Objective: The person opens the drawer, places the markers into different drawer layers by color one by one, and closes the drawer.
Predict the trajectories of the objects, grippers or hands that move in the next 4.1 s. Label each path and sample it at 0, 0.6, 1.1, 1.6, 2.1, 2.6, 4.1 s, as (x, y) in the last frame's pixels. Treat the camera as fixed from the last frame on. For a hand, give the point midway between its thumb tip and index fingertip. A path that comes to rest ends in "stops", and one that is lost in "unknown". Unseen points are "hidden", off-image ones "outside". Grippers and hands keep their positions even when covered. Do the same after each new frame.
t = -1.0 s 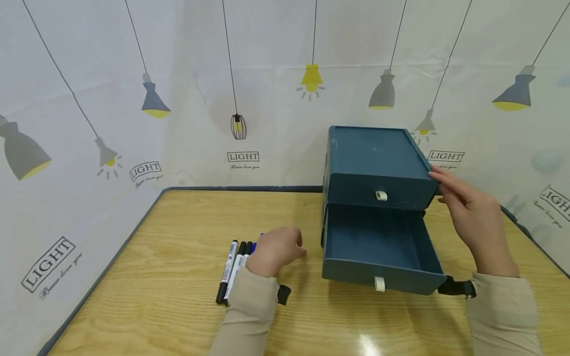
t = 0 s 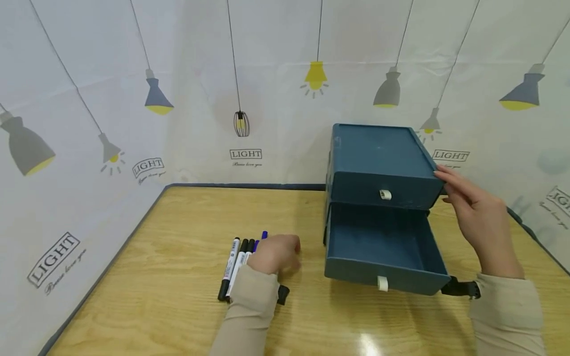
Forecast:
white marker with blue cap: hidden (276, 271) (283, 270) (287, 267) (288, 263) (297, 278) (322, 242)
left hand: (299, 256) (291, 244) (292, 250) (302, 248) (310, 244) (311, 241) (330, 222)

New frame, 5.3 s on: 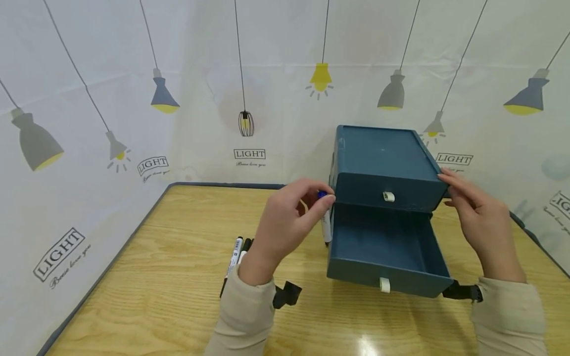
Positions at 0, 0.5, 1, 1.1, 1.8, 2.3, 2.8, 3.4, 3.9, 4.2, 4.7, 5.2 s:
white marker with blue cap: (326, 220) (343, 217) (351, 216) (355, 217) (361, 234) (350, 240) (354, 241) (363, 250) (362, 253) (363, 254) (364, 258) (352, 258)
left hand: (330, 197) (330, 197) (333, 200) (333, 201) (341, 216) (340, 222) (340, 226) (345, 237) (343, 244) (346, 244) (348, 247) (347, 251)

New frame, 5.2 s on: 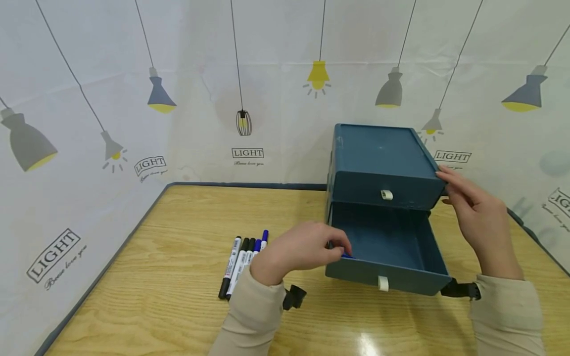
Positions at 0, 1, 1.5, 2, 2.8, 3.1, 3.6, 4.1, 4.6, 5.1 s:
left hand: (345, 249) (344, 258) (346, 260) (342, 260) (355, 253) (346, 241) (326, 231) (306, 219) (291, 221) (271, 218)

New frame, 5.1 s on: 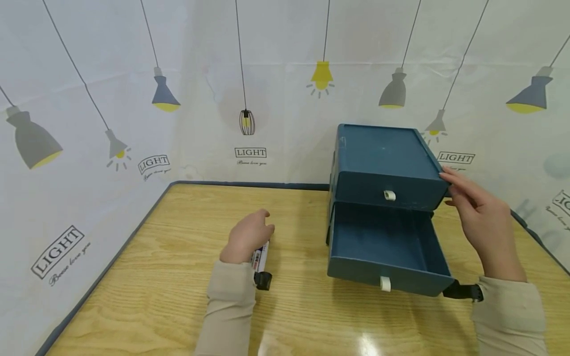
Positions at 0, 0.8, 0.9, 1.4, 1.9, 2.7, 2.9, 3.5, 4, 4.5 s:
white marker with blue cap: (263, 259) (265, 259) (266, 259) (269, 260) (270, 259) (280, 251) (284, 250) (289, 248) (301, 240) (317, 225)
left hand: (273, 218) (276, 230) (276, 232) (279, 235) (282, 233) (290, 225) (293, 223) (297, 225) (302, 222) (311, 209)

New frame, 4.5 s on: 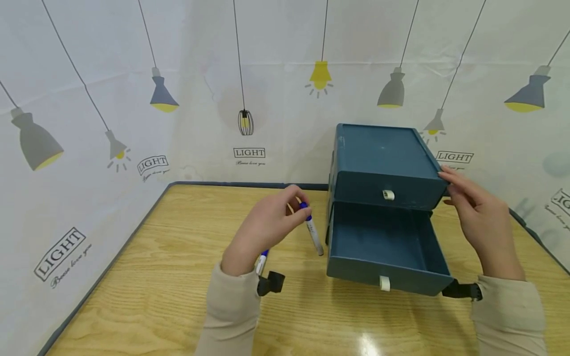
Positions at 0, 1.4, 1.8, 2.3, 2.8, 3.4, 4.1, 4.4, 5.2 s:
white marker with blue cap: (312, 228) (333, 217) (340, 226) (341, 232) (347, 236) (354, 241) (364, 251) (368, 255) (355, 257)
left hand: (309, 210) (323, 203) (328, 214) (330, 218) (334, 222) (338, 228) (349, 241) (350, 245) (349, 251)

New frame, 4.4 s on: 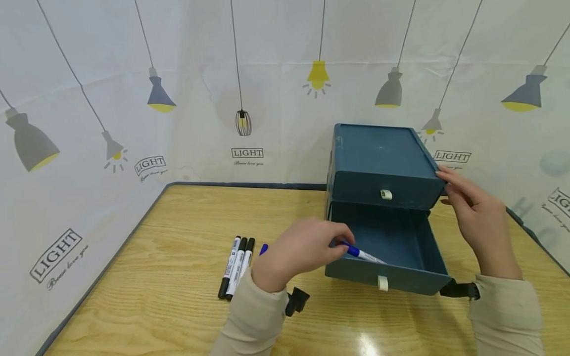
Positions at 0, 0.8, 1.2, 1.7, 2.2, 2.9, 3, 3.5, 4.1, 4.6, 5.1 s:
white marker with blue cap: (364, 255) (351, 257) (365, 260) (388, 264) stops
left hand: (348, 245) (346, 251) (344, 255) (336, 254) (338, 257) (343, 258) (344, 258) (344, 249) (328, 232) (300, 220) (286, 229)

